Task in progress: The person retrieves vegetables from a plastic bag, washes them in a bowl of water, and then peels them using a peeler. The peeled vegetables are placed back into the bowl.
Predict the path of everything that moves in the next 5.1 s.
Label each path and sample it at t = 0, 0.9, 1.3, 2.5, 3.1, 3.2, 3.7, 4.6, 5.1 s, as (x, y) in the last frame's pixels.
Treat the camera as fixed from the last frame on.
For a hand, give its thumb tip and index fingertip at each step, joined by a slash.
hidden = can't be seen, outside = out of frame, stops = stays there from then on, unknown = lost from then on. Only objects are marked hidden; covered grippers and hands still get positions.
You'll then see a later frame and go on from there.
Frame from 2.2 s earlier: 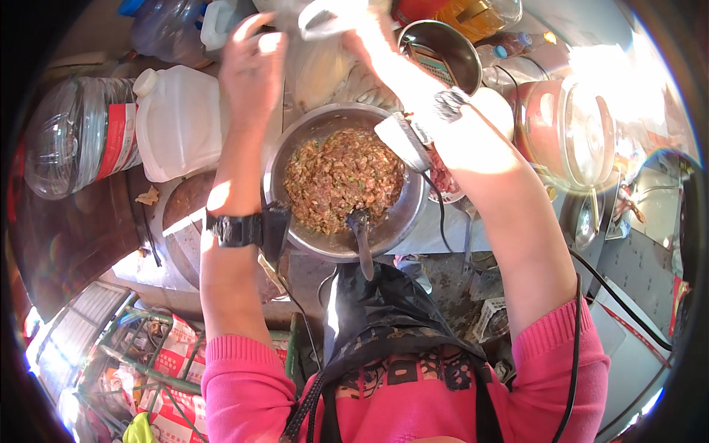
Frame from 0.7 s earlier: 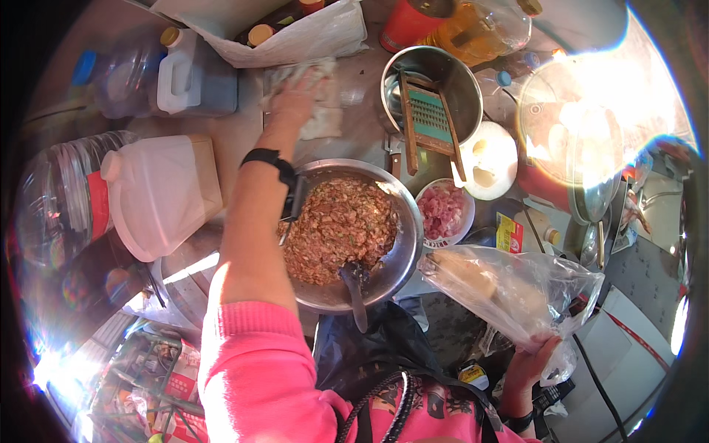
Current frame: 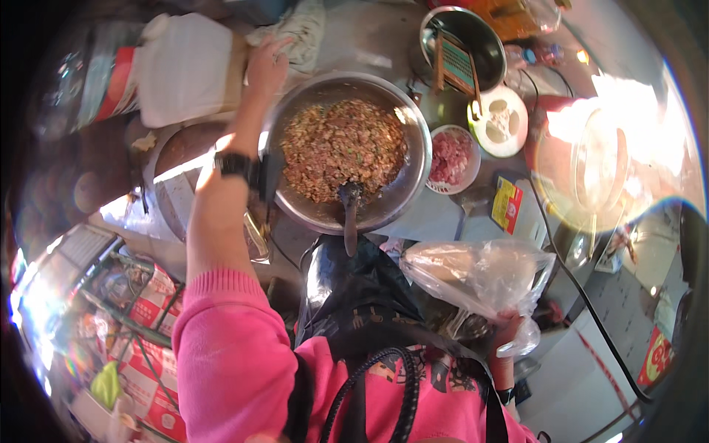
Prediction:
clear plastic bag: (482, 279) (473, 293) (448, 263) (399, 366) (449, 358) (461, 355) (476, 386) (501, 371) (506, 376)
long two-segment lotus root: (465, 268) (464, 293) (430, 270) hidden hidden hidden (466, 390) (502, 373) (506, 380)
steel bowl of minced meat filling: (345, 153) (330, 68) stops
left hand: (283, 52)/(292, 36) (279, 118)/(280, 119) (421, 270)/(424, 246) (439, 389)/(448, 382) (449, 389)/(455, 380) (443, 383)/(449, 377) (460, 377)/(472, 377) (484, 356)/(484, 352) (482, 370)/(485, 367)
right hand: (521, 314)/(502, 316) (494, 309)/(488, 311) (478, 270)/(478, 263) (441, 349)/(451, 345) (428, 349)/(430, 346) (434, 344)/(430, 339) (494, 394)/(482, 395) (506, 407)/(517, 394) (513, 405)/(521, 395)

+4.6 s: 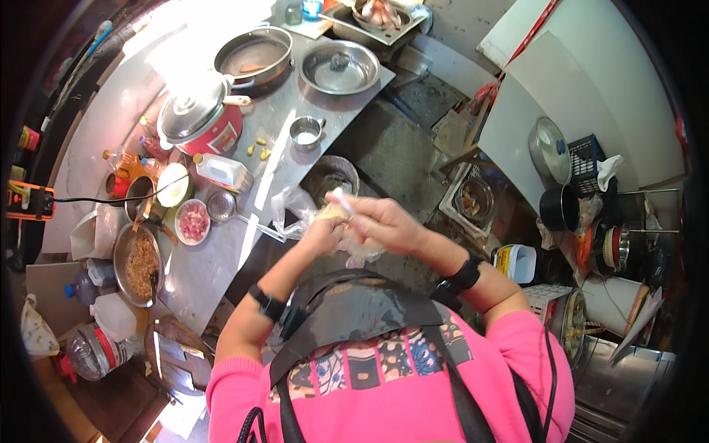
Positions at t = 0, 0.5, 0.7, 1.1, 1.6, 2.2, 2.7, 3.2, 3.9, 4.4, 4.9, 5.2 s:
clear plastic bag: (321, 218) (393, 198) (396, 202) (379, 211) (376, 203) (444, 181) (524, 200) (546, 216) (553, 235) (569, 267) (576, 307) (567, 312)
long two-segment lotus root: (336, 215) (407, 197) (414, 200) (410, 208) (405, 215) (467, 208) (524, 240) (537, 217) (536, 200) (553, 219) (556, 205) (552, 202)
left hand: (345, 231)/(350, 228) (393, 232)/(402, 224) (397, 225)/(407, 225) (418, 235)/(421, 229) (416, 223)/(422, 213) (472, 231)/(481, 216) (536, 248)/(538, 238) (554, 219)/(546, 217) (546, 177)/(546, 192) (569, 203)/(565, 213) (573, 196)/(568, 197) (564, 188)/(560, 192)
right hand: (353, 221)/(333, 197) (445, 187)/(431, 169) (460, 186)/(448, 163) (450, 203)/(433, 176) (453, 211)/(461, 188) (489, 221)/(491, 227) (556, 246)/(551, 252) (568, 268)/(564, 264) (570, 282)/(561, 272) (576, 288)/(572, 287) (582, 317)/(580, 320) (560, 326)/(559, 327)

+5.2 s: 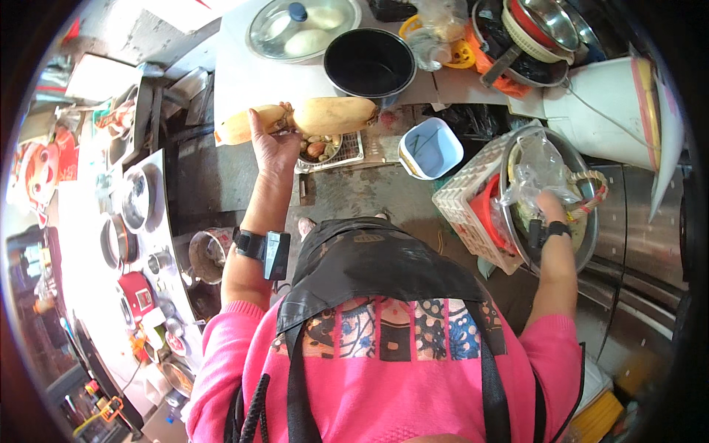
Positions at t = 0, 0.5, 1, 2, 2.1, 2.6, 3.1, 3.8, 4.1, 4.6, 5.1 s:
long two-segment lotus root: (295, 116) (260, 131) (223, 141) (273, 80) (272, 82) (238, 91) stops
clear plastic bag: (441, 19) (441, 19) (441, 19) (442, 14) (441, 11) outside outside (243, 69) (214, 129) (234, 135) (249, 130)
medium pale lotus root piece: hidden hidden hidden hidden hidden (472, 9) (466, 25) (228, 85) (208, 114) (229, 120) (246, 116)
small pointed lotus root piece: hidden hidden hidden hidden hidden hidden hidden hidden (199, 122) (214, 130) (249, 129)
left hand: (248, 112)/(273, 105) (231, 130)/(259, 123) (219, 135)/(242, 135) (288, 117)/(275, 121) (292, 126)/(279, 130) (286, 135)/(278, 137) (272, 134)/(267, 132) (239, 107)/(266, 84) (213, 134)/(232, 106) (214, 138)/(226, 130) (232, 151)/(237, 137)
right hand: (539, 198)/(541, 198) (504, 145)/(507, 154) (440, 121)/(442, 125) (445, 20)/(456, 24) (455, 13)/(456, 20) outside outside (234, 45)/(237, 50) (236, 150)/(249, 141) (255, 124)/(265, 122) (261, 121)/(270, 117)

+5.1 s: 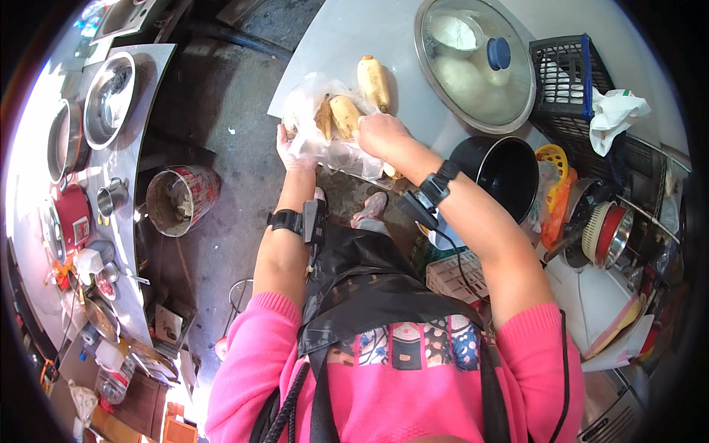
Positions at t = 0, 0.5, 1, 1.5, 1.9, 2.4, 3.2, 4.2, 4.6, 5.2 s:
clear plastic bag: (327, 124) (320, 131) (336, 137) (328, 135) (330, 153) (294, 191) (355, 205) (379, 218) (387, 229) (264, 162)
medium pale lotus root piece: (345, 114) (330, 112) (419, 124) (424, 105) stops
small pointed lotus root piece: (323, 116) (307, 118) (305, 115) (310, 117) (323, 150) (431, 152) (427, 136) stops
small brown-spotted lotus root piece: hidden hidden hidden hidden hidden (255, 174) (336, 181) (379, 205) (383, 229) (407, 118)
left hand: (281, 126)/(297, 110) (275, 137)/(296, 124) (268, 134)/(288, 124) (276, 135)/(294, 125) (287, 162)/(301, 154) (241, 189)/(258, 178) (316, 190)/(336, 189) (338, 174)/(341, 169) (371, 227)/(372, 222) (198, 194)/(211, 181)
right hand: (356, 133)/(366, 131) (326, 133)/(345, 112) (408, 127)/(420, 125) (328, 142)/(322, 129) (327, 147)/(313, 146) (417, 154)/(428, 152) (382, 204)/(377, 203) (407, 209)/(393, 204) (395, 214)/(378, 212) (422, 119)/(417, 113)

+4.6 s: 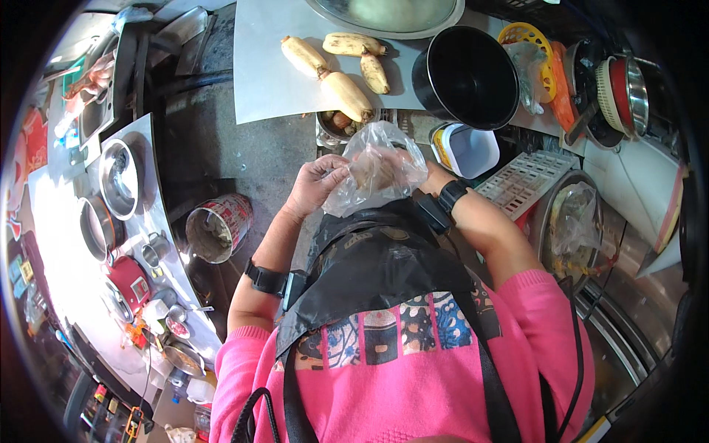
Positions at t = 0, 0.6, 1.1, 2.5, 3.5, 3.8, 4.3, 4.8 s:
clear plastic bag: (374, 169) (260, 164) (291, 157) (562, 207) (548, 208) (574, 222) stops
small brown-spotted lotus root piece: (371, 172) (348, 67) stops
left hand: (347, 172)/(349, 168) (211, 211)/(219, 197) (263, 191)/(264, 185) (549, 199)/(555, 176) (466, 175)/(465, 164) (373, 151)/(370, 144) (333, 118)/(330, 112) (327, 82)/(317, 83)
right hand: (374, 153)/(361, 158) (360, 59)/(357, 58) (365, 98)/(362, 87) (573, 247)/(569, 238) (555, 220)/(548, 222) (590, 231)/(593, 225) (422, 148)/(421, 143) (373, 77)/(388, 70)

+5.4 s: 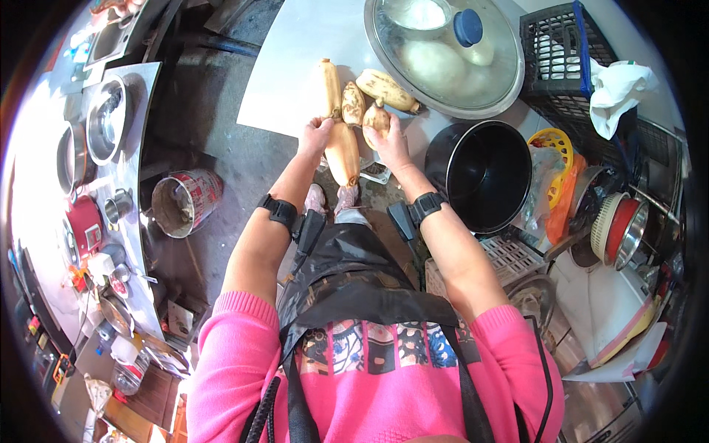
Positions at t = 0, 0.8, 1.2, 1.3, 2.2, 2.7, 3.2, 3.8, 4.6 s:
long two-segment lotus root: (337, 122) (324, 120) (323, 134) (316, 139) (193, 254) (122, 289) (110, 294) (92, 245) (96, 143)
medium pale lotus root piece: (388, 91) (370, 82) (365, 102) (363, 111) (253, 171) (141, 220) (116, 243) (108, 194) (105, 123)
small pointed lotus root piece: (377, 122) (368, 108) (354, 113) (354, 113) (275, 150) (139, 205) (109, 232) (102, 179) (104, 118)
small brown-spotted lotus root piece: (352, 103) (346, 104) (337, 114) (335, 120) (216, 194) (128, 238) (113, 253) (101, 209) (110, 130)
left hand: (335, 119)/(333, 124) (334, 114)/(333, 108) (333, 126)/(334, 118) (327, 127)/(330, 121) (189, 222)/(205, 169) (119, 256)/(124, 218) (106, 269)/(111, 236) (93, 223)/(103, 197) (105, 136)/(115, 125)
right hand: (364, 129)/(384, 115) (358, 108)/(385, 84) (347, 113)/(366, 79) (350, 112)/(362, 86) (286, 113)/(247, 125) (133, 175)/(128, 185) (98, 210)/(104, 213) (94, 159)/(101, 168) (101, 113)/(108, 117)

